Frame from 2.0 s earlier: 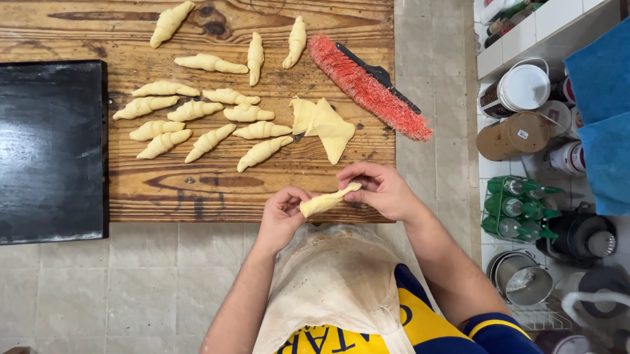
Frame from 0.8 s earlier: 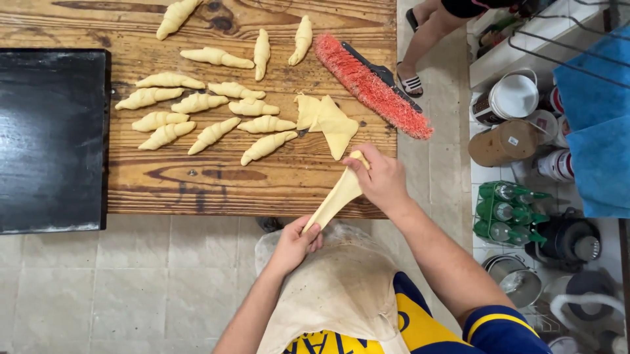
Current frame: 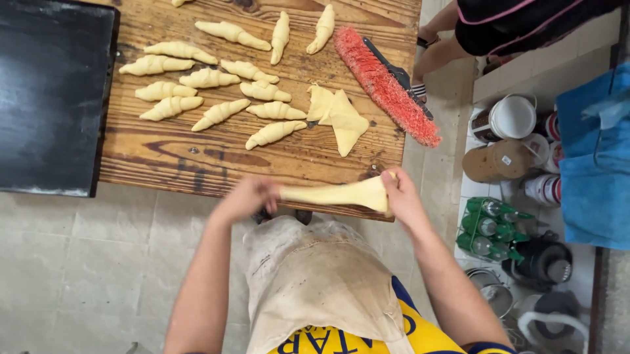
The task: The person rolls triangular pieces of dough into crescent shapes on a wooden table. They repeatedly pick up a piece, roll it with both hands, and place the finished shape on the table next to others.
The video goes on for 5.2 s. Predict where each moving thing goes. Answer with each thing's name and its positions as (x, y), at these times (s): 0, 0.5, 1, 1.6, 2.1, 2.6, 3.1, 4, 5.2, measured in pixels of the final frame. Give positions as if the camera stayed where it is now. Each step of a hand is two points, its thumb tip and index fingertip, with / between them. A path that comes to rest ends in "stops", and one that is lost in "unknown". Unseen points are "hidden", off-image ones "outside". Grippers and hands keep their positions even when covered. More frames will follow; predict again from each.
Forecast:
dough triangle rolled into a crescent: (340, 195) (329, 160) (330, 174) (328, 163) (325, 166) (335, 188) (330, 179) (338, 185) (302, 44)
left hand: (271, 194)/(284, 194) (337, 201)/(339, 182) (321, 224)/(335, 203) (319, 164)/(327, 137) (311, 153)/(316, 129) (318, 163)/(328, 140) (320, 165)/(329, 143) (322, 168)/(331, 146) (283, 164)/(282, 151)
right hand: (385, 173)/(380, 175) (341, 191)/(341, 179) (342, 209)/(335, 195) (331, 178)/(327, 170) (315, 171)/(328, 135) (331, 216)/(334, 185) (337, 184)/(331, 176) (342, 196)/(332, 185) (313, 65)/(313, 44)

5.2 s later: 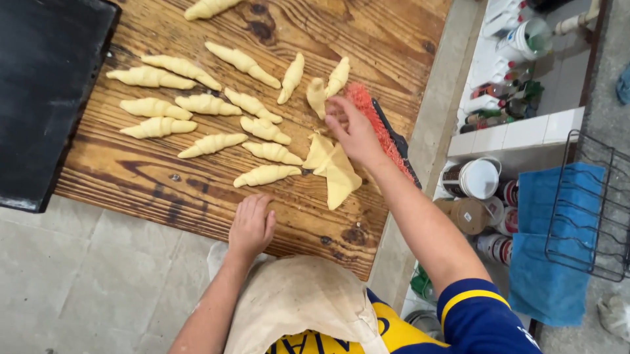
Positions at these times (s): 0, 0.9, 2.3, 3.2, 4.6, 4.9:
dough triangle rolled into a crescent: (317, 97) (307, 84) stops
dough triangle rolled into a crescent: (341, 182) (319, 210) (330, 219) (316, 226) (318, 218) (326, 240)
left hand: (272, 211)/(273, 197) (328, 238)/(325, 204) (308, 176)/(302, 160) (297, 254)/(306, 249) (312, 219)/(326, 199) (312, 222)/(325, 201)
right hand: (324, 121)/(327, 100) (329, 216)/(329, 204) (358, 247)/(359, 239) (330, 255)/(325, 247) (324, 234)/(319, 221) (311, 269)/(320, 239)

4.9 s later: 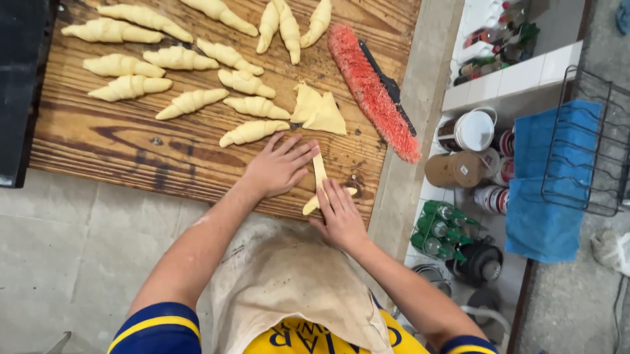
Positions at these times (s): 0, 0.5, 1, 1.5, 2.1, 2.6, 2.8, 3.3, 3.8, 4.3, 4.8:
dough triangle rolled into a crescent: (323, 193) (317, 171) (309, 149) (326, 135) (334, 107) (270, 57) stops
dough triangle rolled into a crescent: (327, 115) (327, 115) (327, 115) (327, 115) (315, 98) (352, 139) (344, 147) (319, 158) (331, 175) (342, 202) (350, 197)
left hand: (306, 172)/(318, 150) (306, 170)/(318, 149) (290, 152)/(289, 122) (320, 157)/(319, 126) (303, 99)/(304, 69) (343, 138)/(346, 126) (337, 142)/(339, 129) (308, 179)/(295, 148) (334, 194)/(317, 180) (348, 212)/(346, 200) (320, 206)/(326, 197)
right hand: (309, 221)/(316, 188) (320, 177)/(317, 163) (290, 122)/(305, 85) (332, 94)/(331, 75) (322, 112)/(331, 87) (367, 124)/(361, 117) (366, 131)/(360, 125) (323, 176)/(340, 129) (343, 172)/(339, 156) (357, 178)/(348, 174) (376, 164)/(373, 164)

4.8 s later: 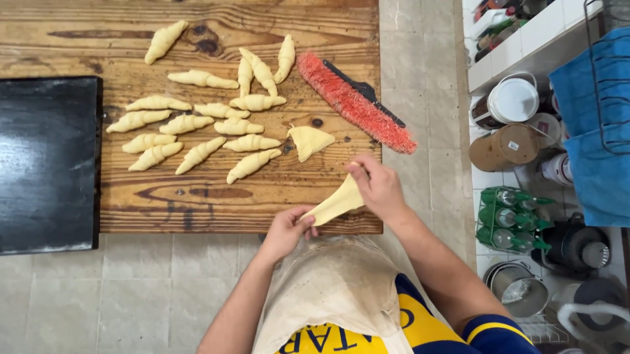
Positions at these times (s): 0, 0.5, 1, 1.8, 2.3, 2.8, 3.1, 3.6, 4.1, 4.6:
dough triangle rolled into a crescent: (339, 202) (352, 213) (349, 189) (350, 189) (351, 175) (347, 197) (345, 171) (343, 187) (355, 174) (338, 162)
left hand: (315, 217)/(321, 208) (299, 230)/(307, 223) (342, 185)/(335, 173) (341, 212)/(344, 203) (344, 172)/(345, 145) (345, 178)/(359, 158) (336, 162)/(345, 141) (342, 174)/(357, 156) (343, 180)/(354, 165) (328, 151)/(333, 131)
right hand: (347, 165)/(348, 166) (378, 179)/(379, 182) (370, 221)/(382, 208) (352, 212)/(357, 205) (359, 173)/(378, 152) (328, 218)/(339, 188) (333, 182)/(348, 156) (325, 190)/(343, 161) (349, 184)/(349, 171) (327, 146)/(345, 119)

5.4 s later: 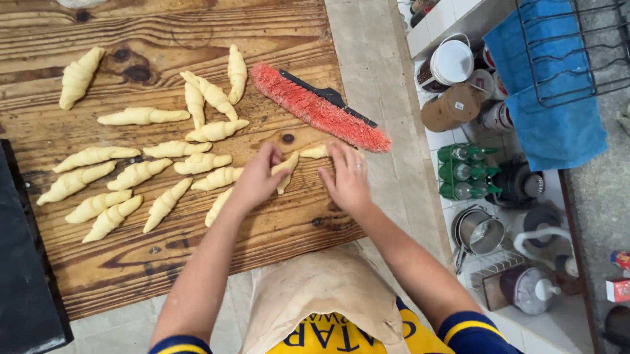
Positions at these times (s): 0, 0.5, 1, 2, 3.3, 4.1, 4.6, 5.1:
dough triangle rolled into a crescent: (285, 170) (302, 209) (319, 214) (323, 204) (292, 183) (301, 198) (291, 184) (286, 178)
left hand: (291, 176)/(282, 159) (305, 222)/(266, 175) (322, 221)/(320, 209) (270, 191)/(273, 189) (302, 235)/(295, 207) (287, 180)/(290, 159) (286, 179)/(289, 160) (280, 161)/(280, 139)
right hand: (319, 169)/(328, 146) (308, 226)/(303, 204) (327, 191)/(321, 190) (360, 198)/(350, 200) (297, 235)/(296, 205) (301, 226)/(293, 211) (287, 192)/(283, 175) (276, 180)/(283, 143)

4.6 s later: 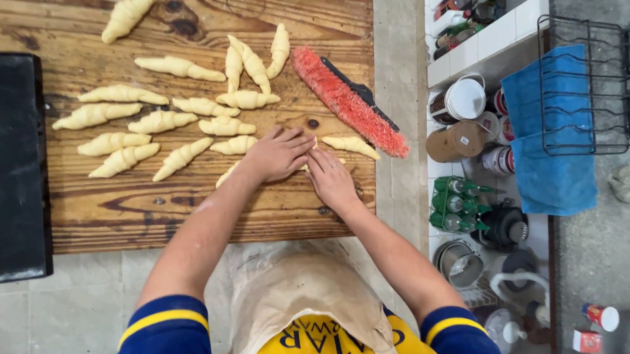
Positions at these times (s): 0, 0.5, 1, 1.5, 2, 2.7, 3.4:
dough triangle rolled into a crescent: (309, 165) (307, 158) (317, 178) (312, 147) (312, 147) (309, 151) (301, 154)
left hand: (307, 159)/(313, 142) (305, 139)/(309, 119) (311, 166)/(317, 154) (255, 140)/(260, 118) (234, 256)/(238, 250) (228, 353)/outside outside
right hand: (304, 172)/(305, 154) (297, 158)/(312, 124) (318, 185)/(314, 172) (309, 103)/(321, 74) (329, 197)/(329, 175) (303, 151)/(307, 149) (306, 153)/(306, 148)

